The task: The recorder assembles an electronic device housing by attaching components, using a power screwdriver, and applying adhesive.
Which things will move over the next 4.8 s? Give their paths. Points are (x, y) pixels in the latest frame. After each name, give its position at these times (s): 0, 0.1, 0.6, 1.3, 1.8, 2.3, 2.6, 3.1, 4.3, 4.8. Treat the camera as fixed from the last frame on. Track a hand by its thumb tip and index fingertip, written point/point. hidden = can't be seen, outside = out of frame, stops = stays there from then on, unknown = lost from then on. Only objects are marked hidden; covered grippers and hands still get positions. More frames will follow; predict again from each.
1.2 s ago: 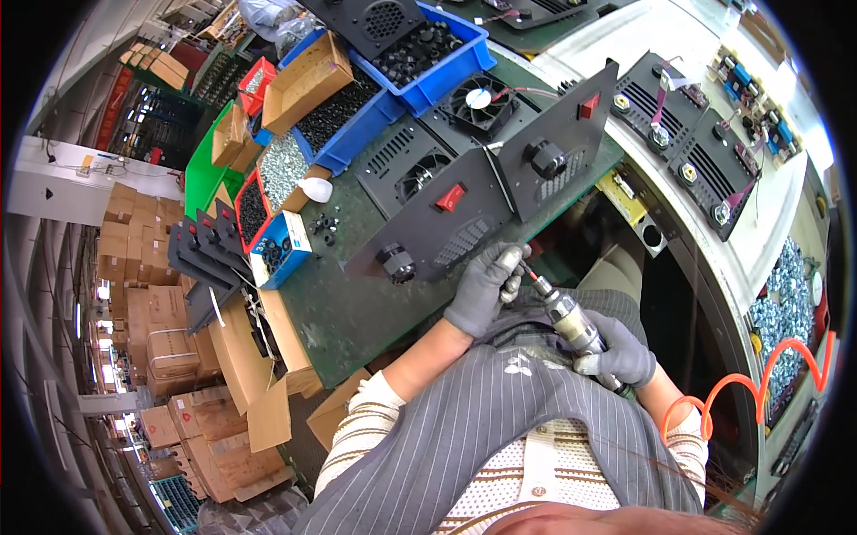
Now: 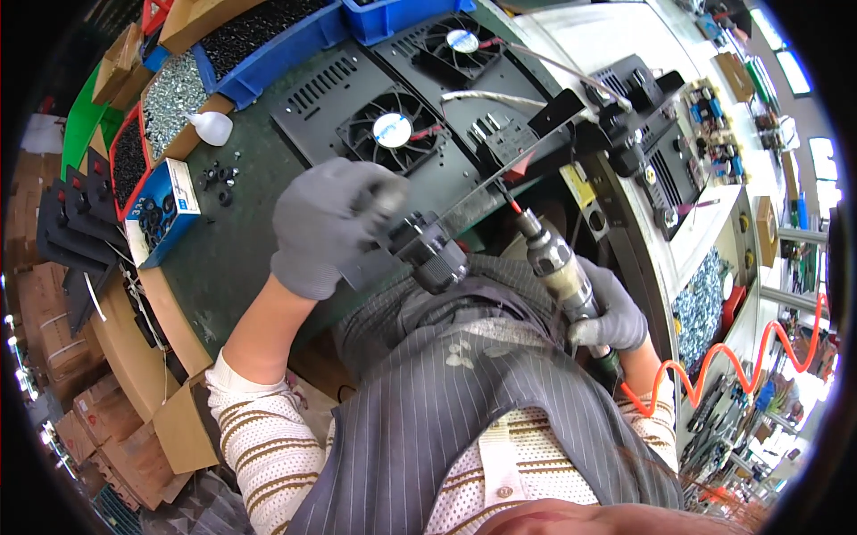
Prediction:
pneumatic screwdriver with orange hose: (562, 278) (565, 278) (577, 293) (598, 328) (580, 289) (567, 275) (549, 291) (505, 299) (496, 333) (506, 310)
black cooling fan: (391, 131) (391, 131) (388, 130) (426, 177) (438, 186) hidden hidden hidden hidden hidden
left hand: (393, 199)/(392, 178) (418, 206)/(396, 199) (421, 182)/(412, 173) (444, 175)/(435, 194) (445, 170)/(432, 188) (412, 160)/(413, 171) (300, 156)/(325, 144) (280, 247)/(301, 243) (383, 254)/(415, 256) (375, 259)/(344, 243)
right hand: (573, 342)/(548, 269) (578, 345)/(550, 268) (590, 348)/(557, 282) (590, 361)/(569, 288) (586, 352)/(558, 278) (564, 340)/(550, 265) (550, 347)/(535, 285) (514, 340)/(491, 303) (507, 378)/(481, 329) (510, 356)/(497, 315)

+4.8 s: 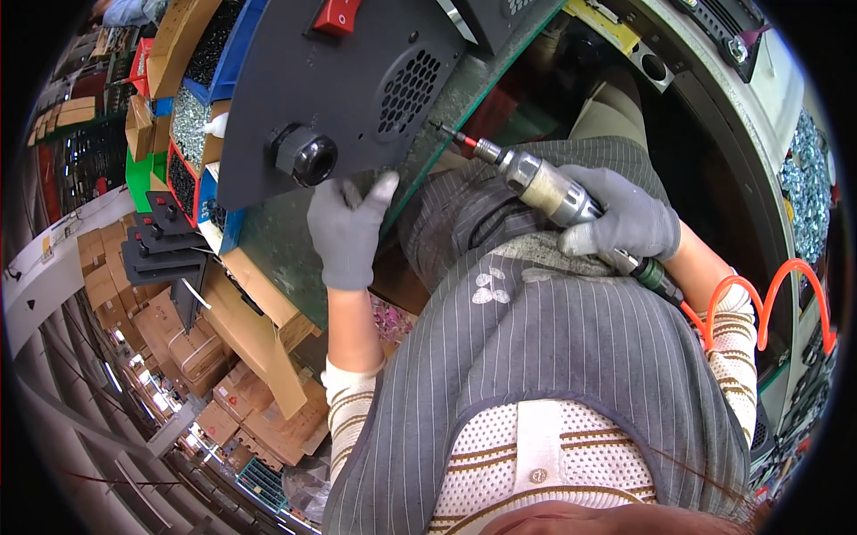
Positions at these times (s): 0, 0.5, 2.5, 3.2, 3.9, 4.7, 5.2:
pneumatic screwdriver with orange hose: (553, 193) (529, 199) (532, 226) (499, 214) (542, 171) (579, 191) (587, 190)
left hand: (394, 174)/(365, 170) (420, 152)/(398, 143) (391, 194)/(415, 193) (334, 140)/(341, 130) (322, 172)/(329, 147) (428, 108)/(457, 98) (457, 100)/(480, 102)
right hand: (564, 250)/(549, 201) (547, 253)/(526, 198) (553, 296)/(527, 229) (506, 287)/(502, 241) (548, 212)/(534, 172) (604, 252)/(567, 199) (604, 253)/(582, 191)

